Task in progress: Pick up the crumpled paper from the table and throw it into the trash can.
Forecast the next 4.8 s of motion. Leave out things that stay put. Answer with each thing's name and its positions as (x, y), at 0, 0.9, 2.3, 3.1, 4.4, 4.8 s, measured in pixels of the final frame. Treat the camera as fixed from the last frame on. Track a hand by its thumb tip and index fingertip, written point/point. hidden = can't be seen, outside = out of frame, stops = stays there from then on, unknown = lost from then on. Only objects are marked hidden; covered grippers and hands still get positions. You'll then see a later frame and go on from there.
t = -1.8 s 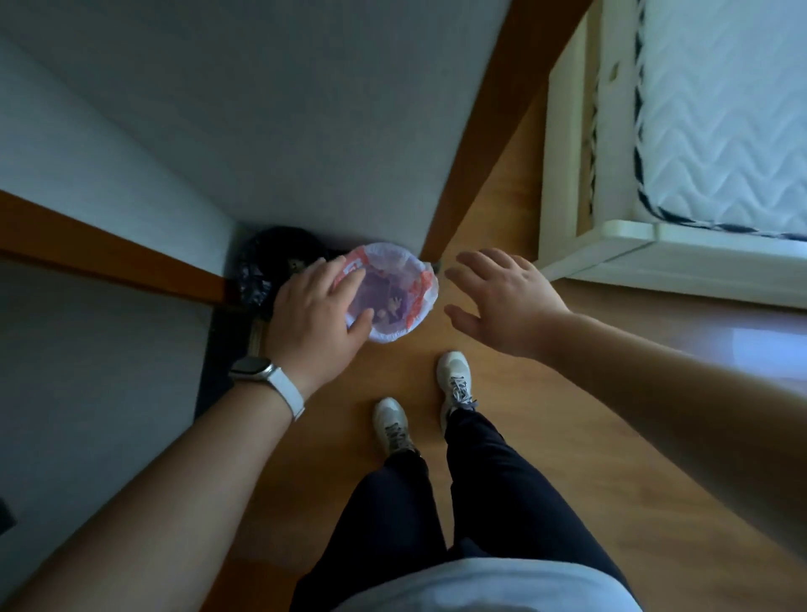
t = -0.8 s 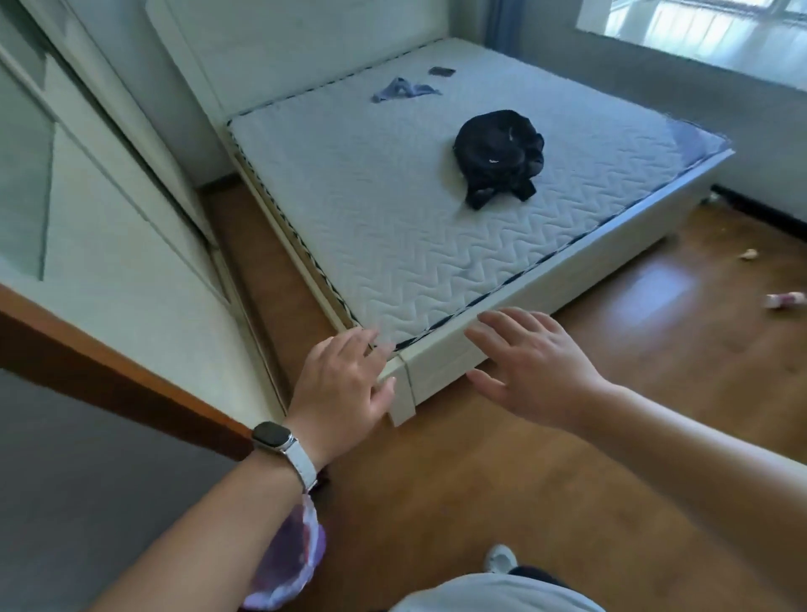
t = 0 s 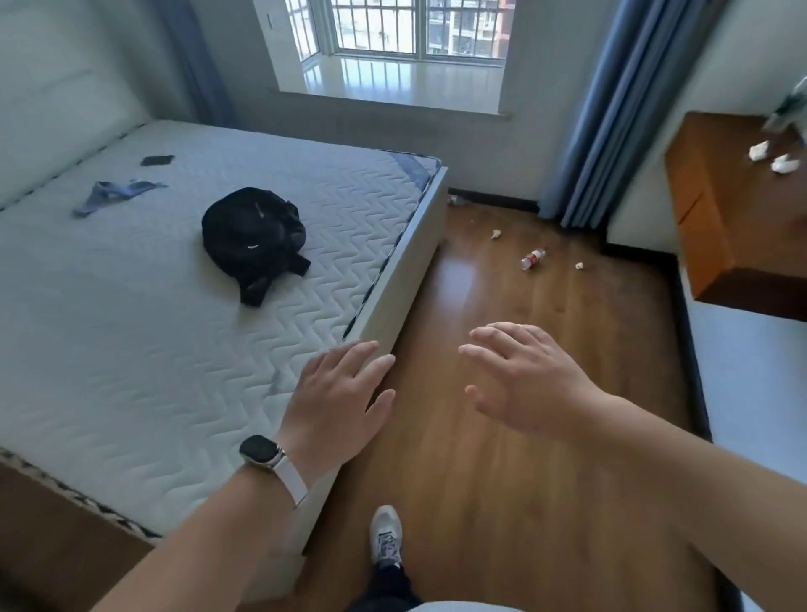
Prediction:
crumpled white paper: (784, 164) (784, 164) (784, 164) (784, 164) (784, 164) (768, 169)
left hand: (385, 392)/(383, 364) (439, 238)/(446, 223) (621, 106)/(628, 99) (703, 87)/(712, 83) (766, 135)/(782, 137) (754, 149)/(762, 154)
right hand: (473, 390)/(469, 354) (499, 226)/(512, 218) (682, 102)/(696, 105) (750, 95)/(759, 102) (781, 147)/(797, 148) (769, 160)/(775, 166)

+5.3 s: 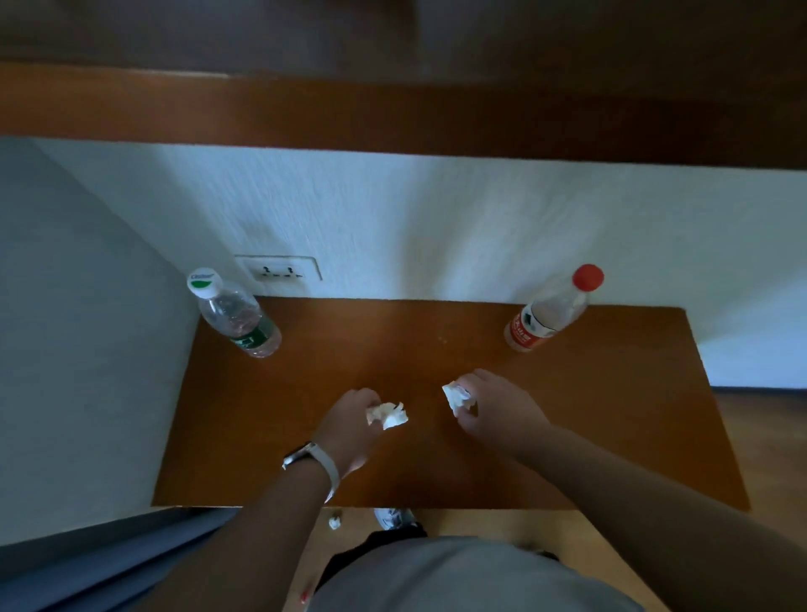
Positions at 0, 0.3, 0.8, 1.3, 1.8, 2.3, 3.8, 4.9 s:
crumpled white paper: (388, 414) (453, 412) (787, 463) outside outside outside outside outside
crumpled white paper: (458, 397) (541, 411) outside outside outside outside outside outside
left hand: (378, 416)/(383, 404) (442, 409)/(447, 402) (780, 458)/(778, 448) outside outside outside outside outside
right hand: (457, 405)/(452, 386) (545, 427)/(541, 403) outside outside outside outside outside outside

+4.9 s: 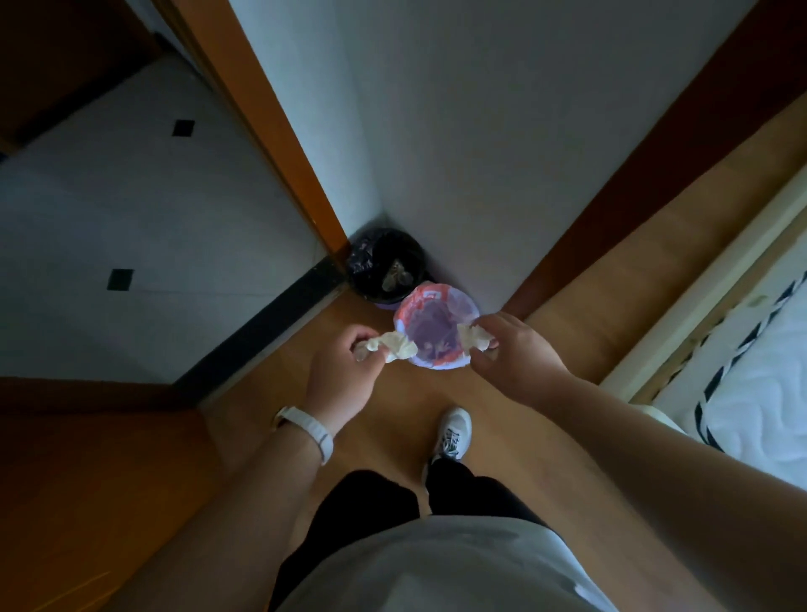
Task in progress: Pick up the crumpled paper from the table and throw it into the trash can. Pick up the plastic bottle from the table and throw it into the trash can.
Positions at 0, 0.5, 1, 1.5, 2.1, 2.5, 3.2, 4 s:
crumpled white paper: (390, 346) (395, 316) (421, 322) (428, 320) hidden hidden hidden hidden
crumpled white paper: (474, 338) (456, 311) (459, 326) (439, 317) hidden hidden hidden hidden
left hand: (384, 349)/(382, 342) (387, 318)/(390, 312) (412, 322)/(414, 318) (419, 326)/(419, 319) (410, 289)/(425, 269) (473, 291)/(498, 265) outside unknown
right hand: (472, 350)/(471, 325) (452, 318)/(454, 303) (457, 332)/(460, 321) (451, 335)/(457, 325) (441, 315)/(459, 302) (522, 333)/(565, 314) outside unknown

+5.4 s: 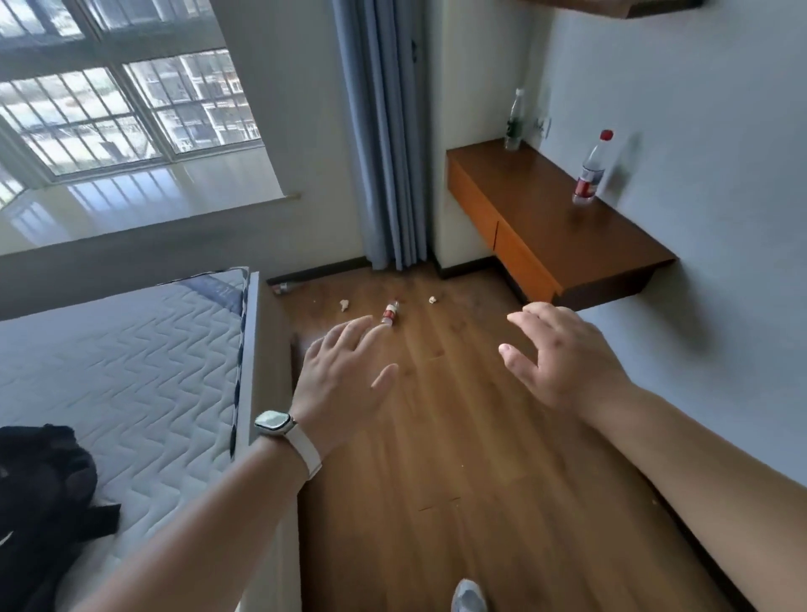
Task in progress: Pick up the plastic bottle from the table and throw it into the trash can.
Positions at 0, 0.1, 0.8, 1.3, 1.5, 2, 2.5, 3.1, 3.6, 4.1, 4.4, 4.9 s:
red-capped plastic bottle: (591, 170) (591, 170) (591, 170) (591, 170) (591, 170) (591, 170) (591, 170) (590, 163) (559, 140) (561, 140) (556, 140) (560, 181)
green-label plastic bottle with white cap: (514, 122) (514, 122) (514, 122) (514, 122) (514, 122) (514, 122) (514, 122) (514, 122) (516, 120) (530, 116) (535, 117) (550, 143)
left hand: (391, 366)/(383, 327) (417, 349)/(411, 311) (417, 233)/(418, 216) (414, 177)/(417, 165) (431, 171)/(434, 162) (486, 136)/(488, 131) (523, 127)/(527, 122) (515, 120)/(516, 120) (519, 120)/(509, 115) (533, 113)/(529, 111) (534, 115)/(536, 109) (546, 142)/(558, 130)
right hand: (507, 343)/(515, 324) (524, 327)/(532, 310) (480, 224)/(491, 218) (464, 164)/(479, 163) (475, 170)/(489, 168) (525, 141)/(536, 142) (571, 146)/(602, 138) (581, 147)/(586, 141) (551, 124)/(555, 118) (549, 123)/(566, 117) (545, 123)/(557, 115) (553, 152)/(571, 155)

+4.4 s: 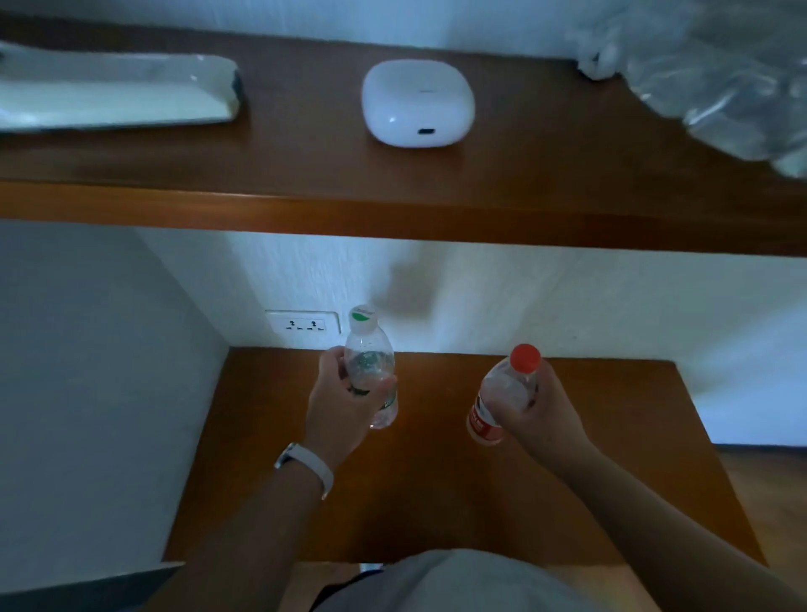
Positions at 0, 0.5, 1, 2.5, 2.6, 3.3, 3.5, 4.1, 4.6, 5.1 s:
red-capped plastic bottle: (503, 394) (741, 518) outside outside outside hidden hidden outside outside hidden
green-label plastic bottle with white cap: (371, 368) (617, 463) outside outside outside outside outside outside outside hidden
left hand: (395, 380)/(362, 356) (633, 481)/(607, 430) outside outside outside outside outside outside outside outside
right hand: (485, 400)/(498, 373) (744, 522)/(771, 492) outside outside outside unknown

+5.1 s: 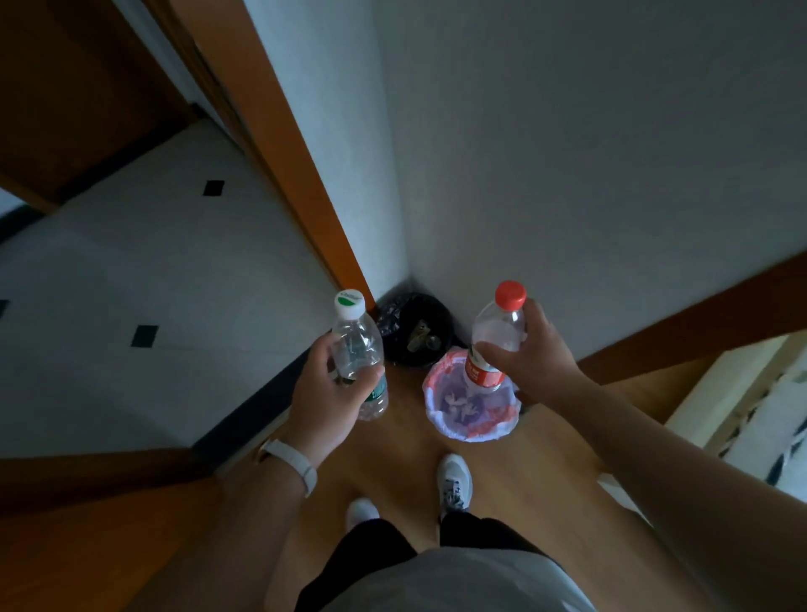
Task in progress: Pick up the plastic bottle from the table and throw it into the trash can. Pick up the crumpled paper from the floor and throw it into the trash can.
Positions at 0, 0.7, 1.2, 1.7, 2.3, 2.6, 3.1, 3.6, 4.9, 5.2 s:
red-capped plastic bottle: (496, 336) (422, 308) (418, 334) (417, 339) (417, 339) hidden hidden hidden hidden hidden
green-label plastic bottle with white cap: (359, 355) (369, 275) (392, 312) (400, 302) (400, 302) hidden hidden hidden hidden hidden
left hand: (382, 369)/(352, 339) (381, 309)/(373, 290) (399, 330)/(394, 314) (388, 331)/(394, 316) (367, 285)/(380, 263) (394, 295)/(418, 270) (586, 607)/(644, 559) outside unknown
right hand: (479, 345)/(505, 303) (412, 315)/(436, 299) (410, 337)/(428, 329) (418, 337)/(430, 332) (394, 307)/(416, 299) (425, 336)/(457, 315) outside outside unknown

